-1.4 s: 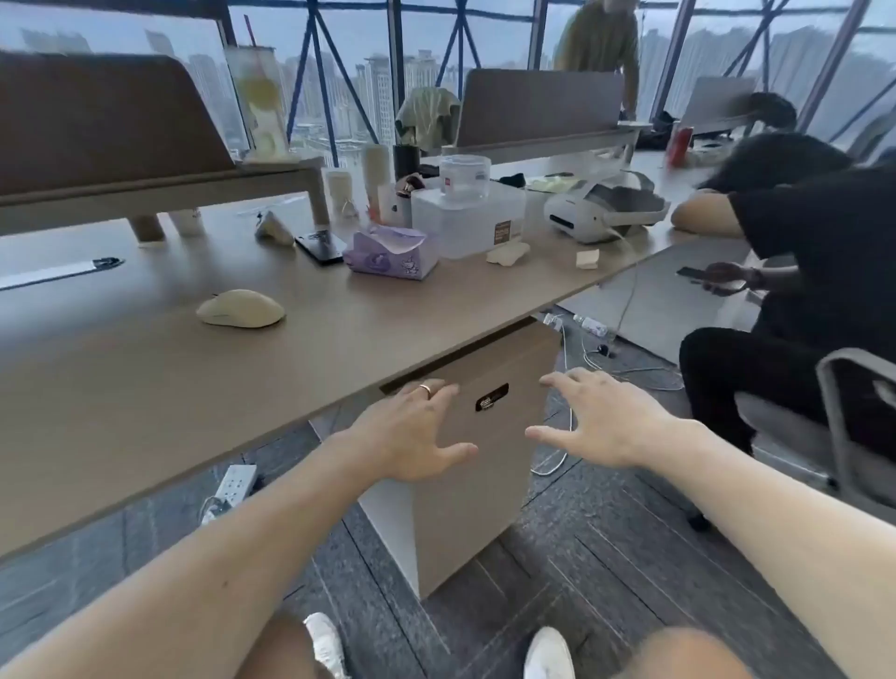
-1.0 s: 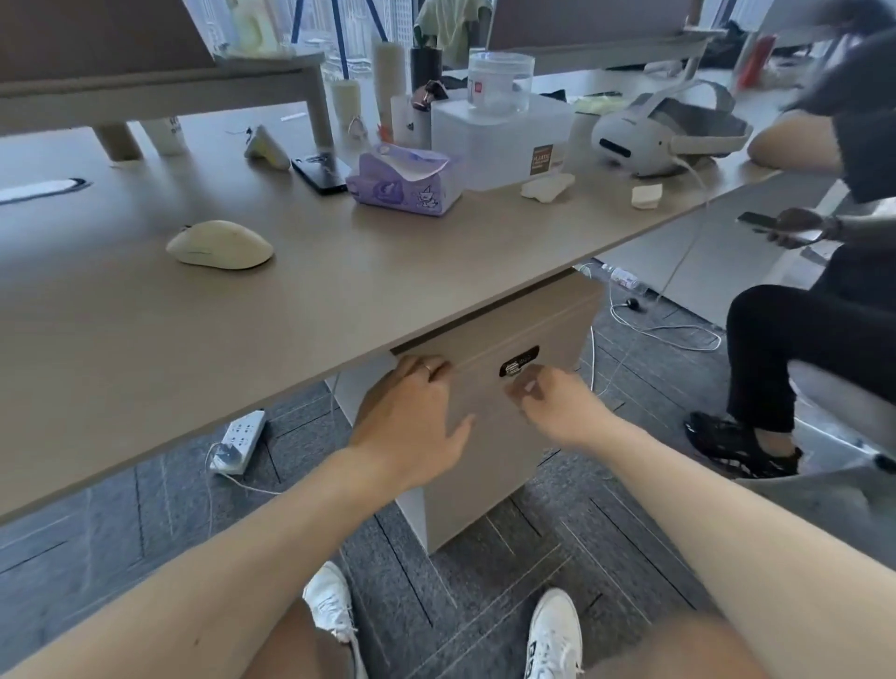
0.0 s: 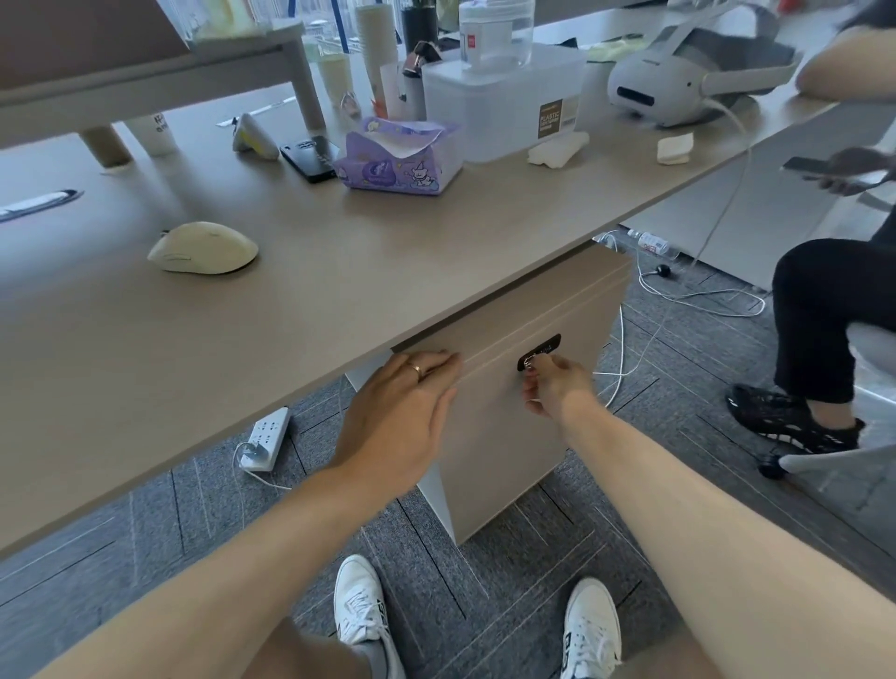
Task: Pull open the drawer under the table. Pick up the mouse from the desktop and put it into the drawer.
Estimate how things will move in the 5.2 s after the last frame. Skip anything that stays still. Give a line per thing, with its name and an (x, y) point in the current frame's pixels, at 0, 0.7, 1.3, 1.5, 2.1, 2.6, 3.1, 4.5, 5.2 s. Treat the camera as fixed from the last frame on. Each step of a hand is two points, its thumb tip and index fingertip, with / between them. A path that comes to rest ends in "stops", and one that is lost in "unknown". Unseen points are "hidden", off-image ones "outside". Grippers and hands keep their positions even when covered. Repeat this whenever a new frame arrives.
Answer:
light wood drawer: (521, 375) (582, 427) (603, 443) (600, 441) (589, 460) stops
cream computer mouse: (203, 249) (203, 249) (203, 249) (203, 249) (203, 249) (203, 249) (184, 249) (672, 347) (593, 383)
left hand: (449, 386)/(457, 359) (480, 415)/(457, 351) (502, 425)/(460, 350) (503, 425)/(463, 349) (426, 317)/(394, 229) (163, 359)/(142, 310) (172, 353)/(147, 298) (578, 425)/(542, 328) (554, 414)/(510, 321)
right hand: (538, 363)/(541, 368) (666, 472)/(652, 488) (723, 514)/(700, 530) (723, 514)/(699, 530) (656, 358)/(665, 332) (241, 316)/(263, 281) (169, 281)/(162, 222) (674, 375)/(654, 319) (601, 403)/(578, 365)

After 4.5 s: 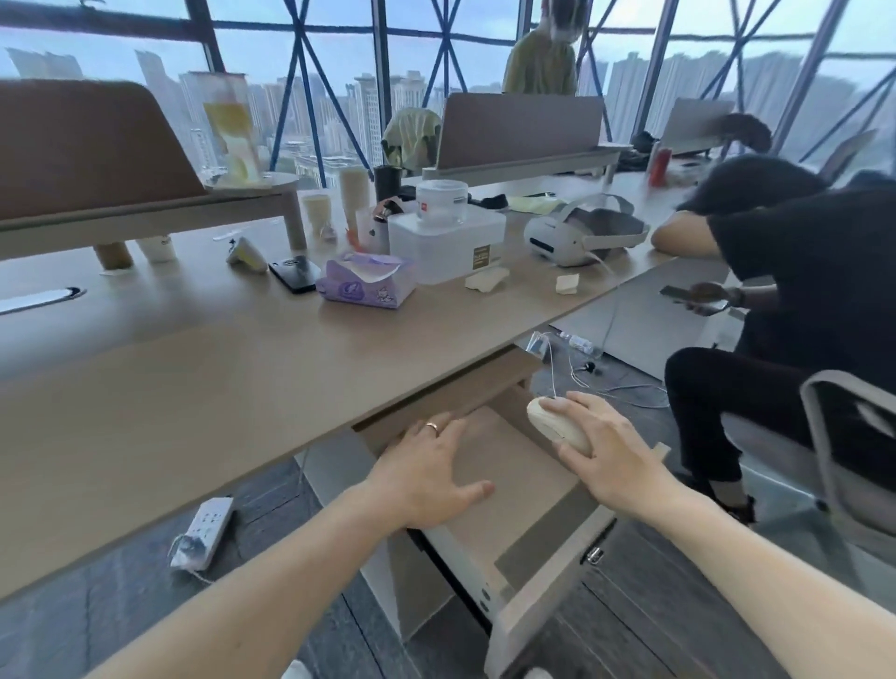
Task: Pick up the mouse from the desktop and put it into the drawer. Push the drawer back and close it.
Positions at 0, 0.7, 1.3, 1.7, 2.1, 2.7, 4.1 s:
light wood drawer: (525, 532) (525, 532) (525, 532) (525, 532) (525, 532) (538, 522) (465, 455)
cream computer mouse: (559, 424) (515, 457) (511, 480) (511, 481) (517, 484) (517, 484) hidden
left hand: (491, 481)/(468, 410) (479, 478)/(447, 406) (470, 518)/(444, 404) (467, 520)/(444, 404) (466, 521)/(444, 405) (504, 509)/(439, 412) (401, 457)/(432, 418)
right hand: (557, 444)/(544, 404) (519, 473)/(504, 443) (522, 500)/(498, 466) (514, 505)/(497, 462) (500, 479)/(505, 428) (580, 504)/(607, 492) (475, 425)/(495, 404)

